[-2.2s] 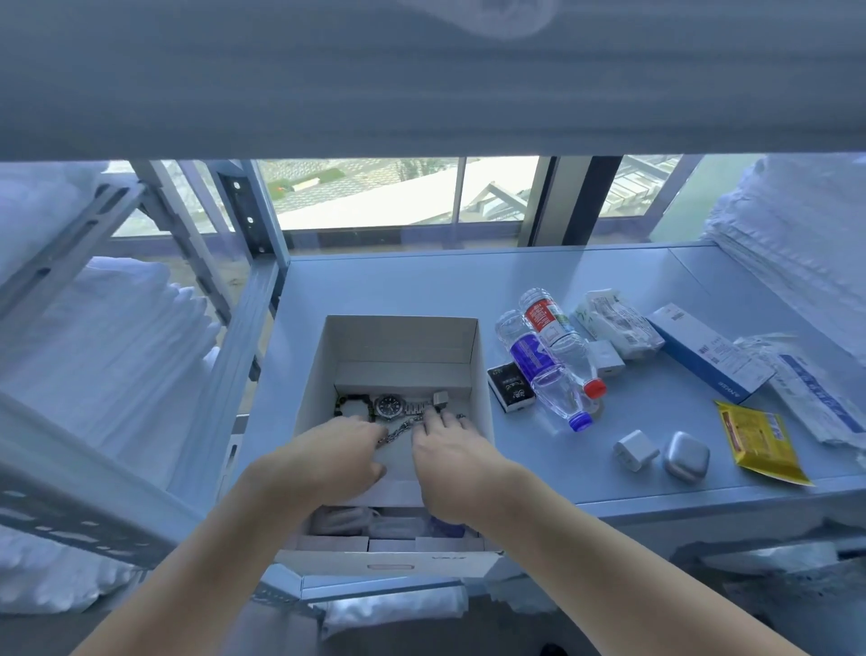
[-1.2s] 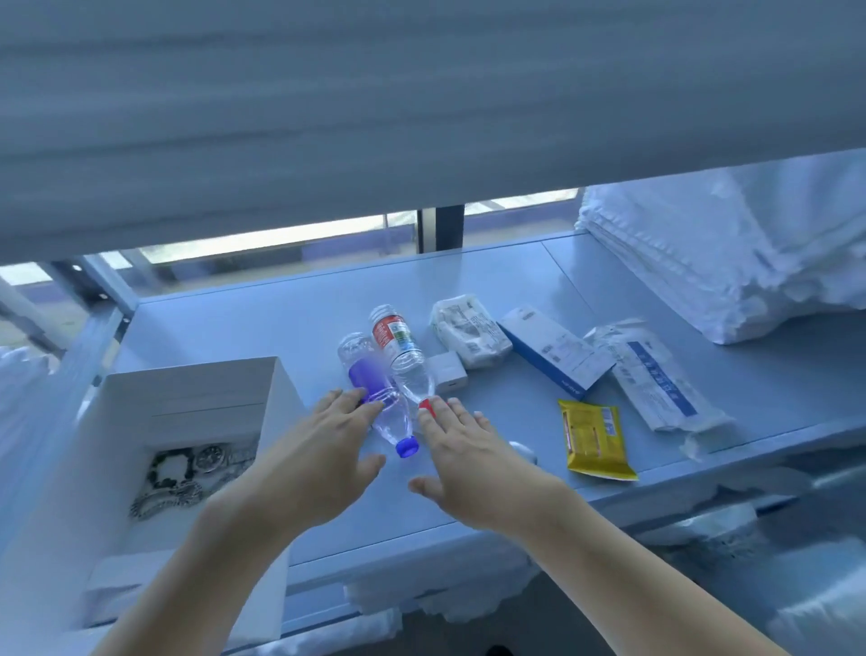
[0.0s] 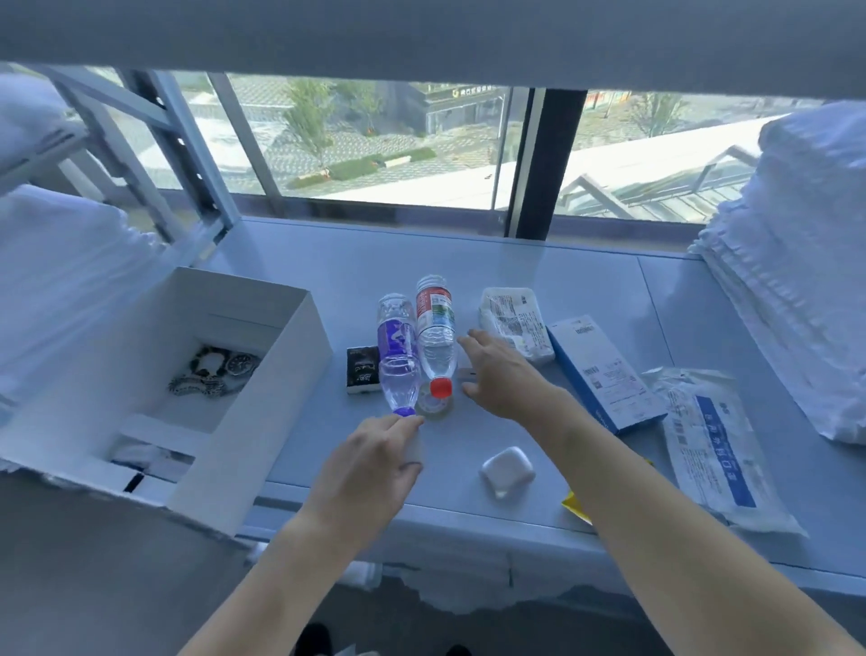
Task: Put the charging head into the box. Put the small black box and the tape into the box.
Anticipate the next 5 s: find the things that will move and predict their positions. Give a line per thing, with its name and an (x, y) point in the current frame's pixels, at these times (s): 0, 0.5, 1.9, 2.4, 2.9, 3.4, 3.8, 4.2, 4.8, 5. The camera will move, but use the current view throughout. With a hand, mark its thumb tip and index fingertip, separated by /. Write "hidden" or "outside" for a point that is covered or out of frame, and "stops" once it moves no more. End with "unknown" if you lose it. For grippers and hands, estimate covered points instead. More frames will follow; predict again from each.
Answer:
small white charging head: (411, 448) (398, 457) (155, 378) (179, 401) (181, 411) (162, 406) stops
large white charging head: (465, 360) (475, 398) (203, 351) (209, 398) (223, 413) (198, 409) stops
left hand: (415, 460)/(420, 413) (405, 466)/(409, 419) (141, 381)/(174, 372) (172, 400)/(183, 396) (173, 397)/(198, 396) (165, 369)/(194, 367) (162, 350)/(194, 345) (149, 327)/(171, 301) (300, 348)/(320, 323) (339, 369)/(359, 338)
right hand: (469, 383)/(466, 343) (489, 420)/(488, 393) (193, 371)/(206, 338) (225, 416)/(220, 389) (222, 416)/(231, 391) (218, 403)/(222, 396) (223, 391)/(223, 382) (180, 383)/(207, 340) (352, 399)/(372, 351) (406, 418)/(424, 376)

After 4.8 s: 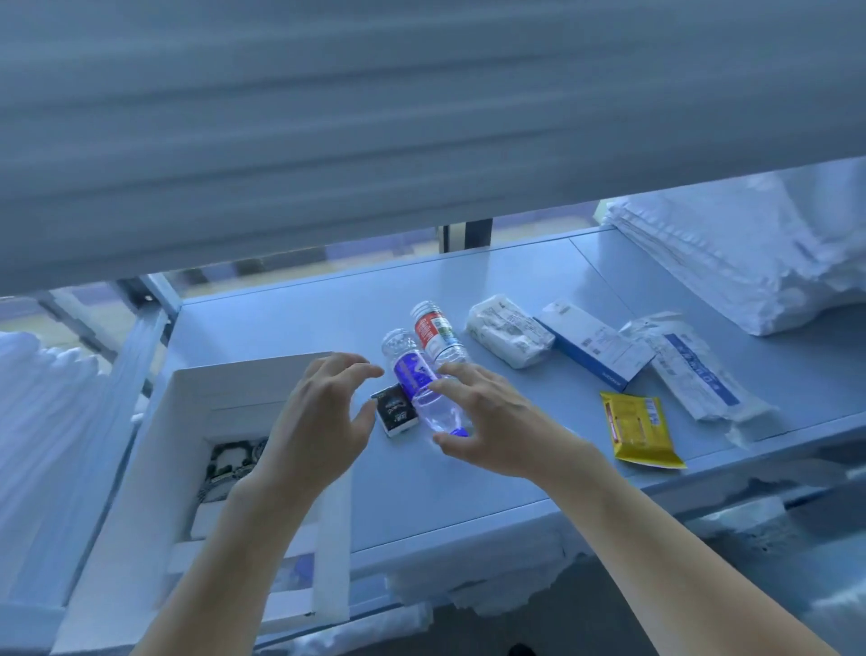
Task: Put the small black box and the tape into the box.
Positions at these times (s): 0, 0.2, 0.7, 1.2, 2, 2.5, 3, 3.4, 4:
small black box: (395, 408) (395, 408) (390, 404) (397, 445) (226, 432) (301, 465) (314, 482) stops
roll of clear tape: (473, 417) (473, 417) hidden hidden (397, 390) (315, 399) (310, 421) (301, 437) (263, 459)
left hand: (368, 405)/(379, 375) (407, 412)/(413, 377) (415, 449)/(401, 405) (426, 455)/(399, 444) (259, 449)/(221, 421) (296, 485)/(297, 458) (274, 457)/(294, 447) (216, 467)/(232, 461) (203, 460)/(218, 459)
right hand: (435, 433)/(430, 384) (480, 433)/(474, 391) (489, 451)/(467, 419) (472, 443)/(475, 436) (394, 415)/(391, 391) (299, 426)/(301, 404) (296, 448)/(297, 427) (293, 452)/(288, 438) (281, 454)/(272, 452)

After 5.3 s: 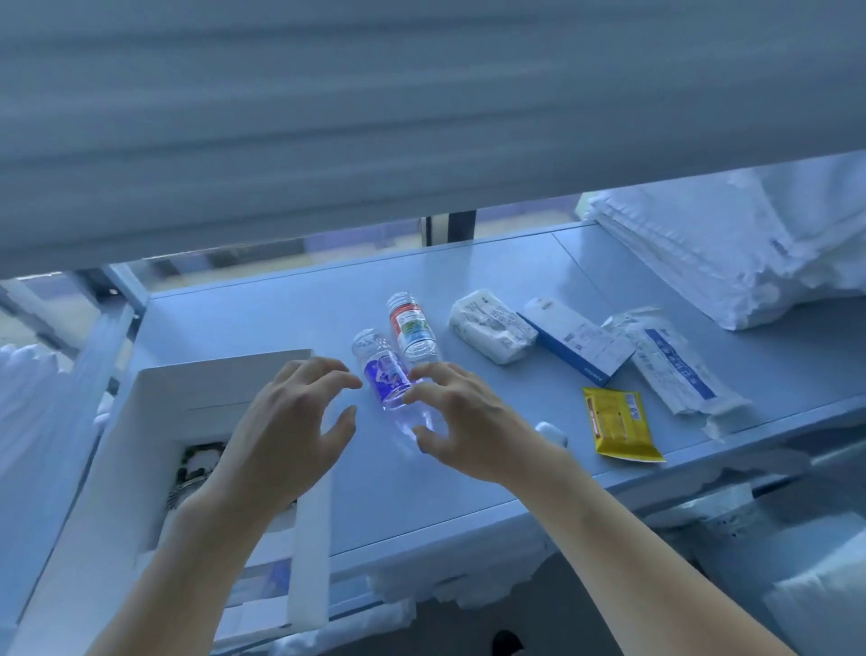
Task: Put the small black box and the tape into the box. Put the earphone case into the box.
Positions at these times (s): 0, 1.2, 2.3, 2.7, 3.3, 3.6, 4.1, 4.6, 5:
silver earphone case: (551, 434) (547, 446) (516, 437) (501, 431) (297, 437) (248, 440) (259, 461) (217, 467) (214, 465)
left hand: (348, 411)/(357, 388) (559, 452)/(561, 419) (537, 454)/(522, 410) (536, 449)/(506, 398) (306, 468)/(287, 423) (236, 473)/(228, 428) (234, 497)/(230, 467) (172, 485)/(178, 472) (189, 464)/(208, 438)
right hand: (420, 425)/(408, 402) (604, 455)/(595, 388) (636, 396)/(642, 355) (532, 442)/(502, 392) (324, 453)/(285, 415) (262, 458)/(237, 425) (265, 474)/(265, 457) (259, 424)/(256, 426) (250, 437)/(247, 419)

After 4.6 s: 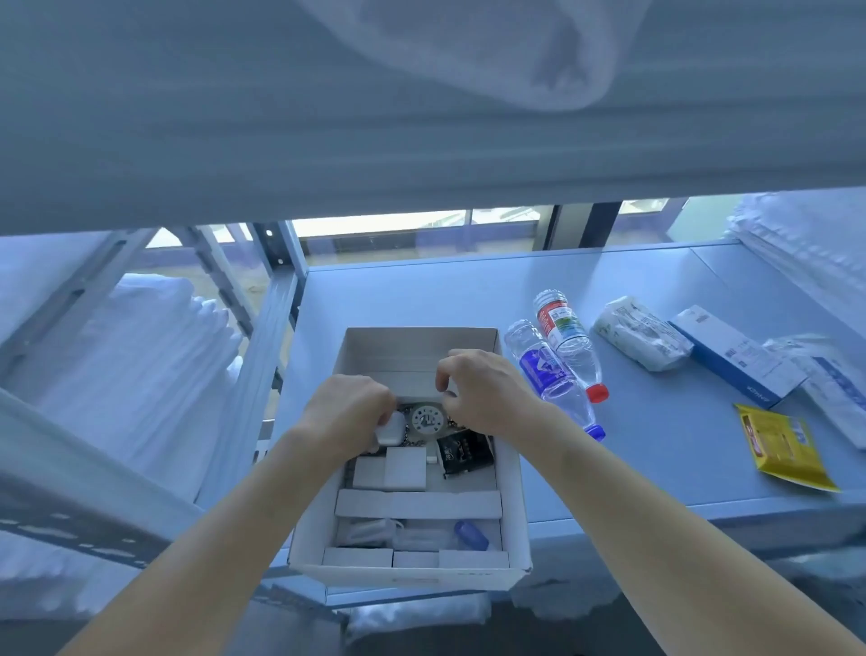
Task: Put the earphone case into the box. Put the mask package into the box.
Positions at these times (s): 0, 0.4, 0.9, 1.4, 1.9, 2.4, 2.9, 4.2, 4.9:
white and blue mask package: (828, 383) (828, 383) (828, 383) (828, 383) (828, 383) (825, 388) (861, 390) (525, 348) (414, 424)
left hand: (364, 435)/(372, 424) (383, 418)/(397, 398) (438, 402)/(442, 368) (620, 371)/(623, 348) (740, 393)/(736, 369) (760, 409)/(753, 386) (776, 408)/(772, 386) (538, 375)/(551, 342) (405, 443)/(410, 412)
right hand: (453, 391)/(447, 393) (448, 401)/(441, 385) (489, 398)/(483, 376) (686, 385)/(677, 365) (828, 395)/(827, 369) (829, 426)/outside outside (590, 401)/(553, 314) (445, 459)/(412, 400)

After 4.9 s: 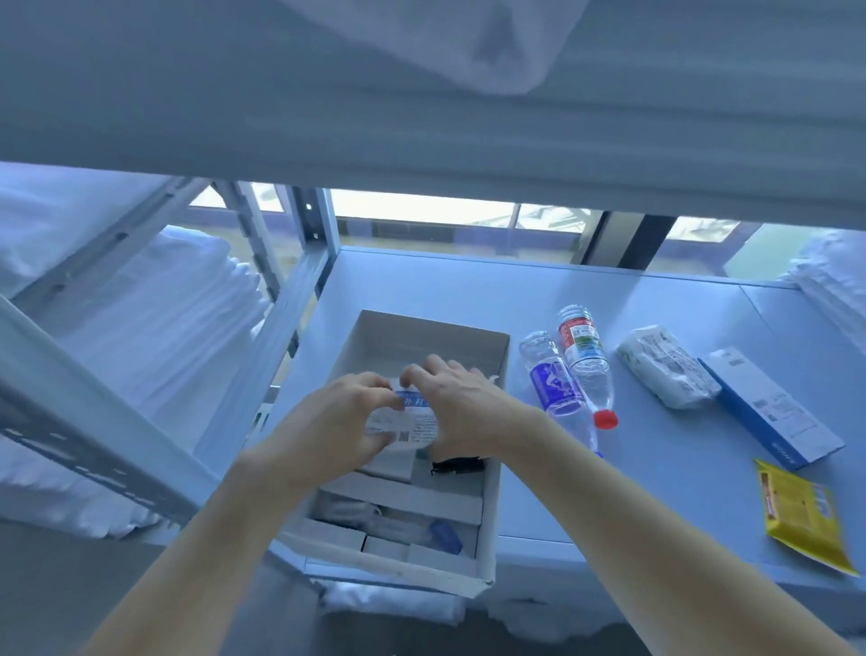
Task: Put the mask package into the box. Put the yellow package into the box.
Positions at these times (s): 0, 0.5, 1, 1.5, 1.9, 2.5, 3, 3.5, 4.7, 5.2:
white and blue mask package: (407, 415) (414, 438) (408, 434) (426, 429) stops
yellow package: (805, 517) (805, 517) (805, 517) (805, 517) (805, 517) (787, 509) (769, 497) (673, 438) (410, 475) (380, 513)
left hand: (395, 432)/(406, 402) (387, 450)/(415, 428) (385, 427)/(414, 390) (468, 406)/(489, 357) (595, 416)/(614, 376) (711, 471)/(716, 431) (705, 475)/(708, 435) (606, 435)/(615, 392) (345, 452)/(362, 434) (359, 453)/(375, 436)
right hand: (432, 456)/(411, 391) (449, 442)/(430, 436) (447, 450)/(430, 417) (517, 414)/(517, 363) (670, 431)/(669, 383) (793, 545)/(776, 459) (792, 533)/(757, 451) (691, 482)/(655, 395) (410, 489)/(423, 452) (419, 507)/(358, 477)

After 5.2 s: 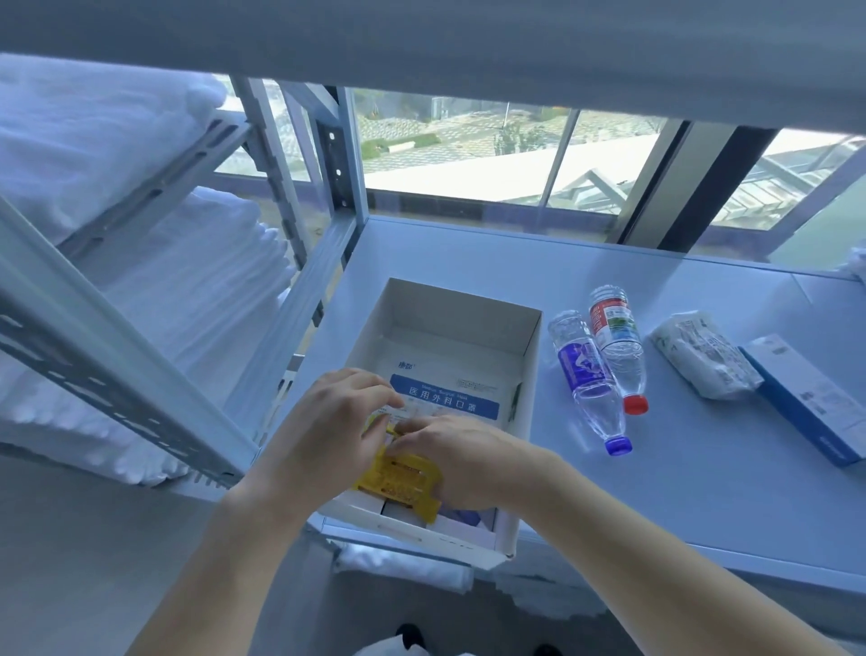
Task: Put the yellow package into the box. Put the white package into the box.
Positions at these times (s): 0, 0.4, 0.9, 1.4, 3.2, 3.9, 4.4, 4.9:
yellow package: (402, 480) (384, 491) stops
soft white tissue package: (705, 354) (705, 354) (705, 354) (705, 354) (517, 358) (429, 438) (434, 481) (427, 484)
left hand: (384, 419)/(401, 404) (380, 410)/(395, 388) (497, 394)/(515, 366) (647, 416)/(672, 396) unknown
right hand: (441, 477)/(382, 443) (436, 467)/(401, 429) (548, 430)/(545, 370) (733, 432)/(736, 381) (585, 402)/(574, 327) (462, 420)/(472, 394) (488, 448)/(490, 441) (461, 479)/(440, 434)

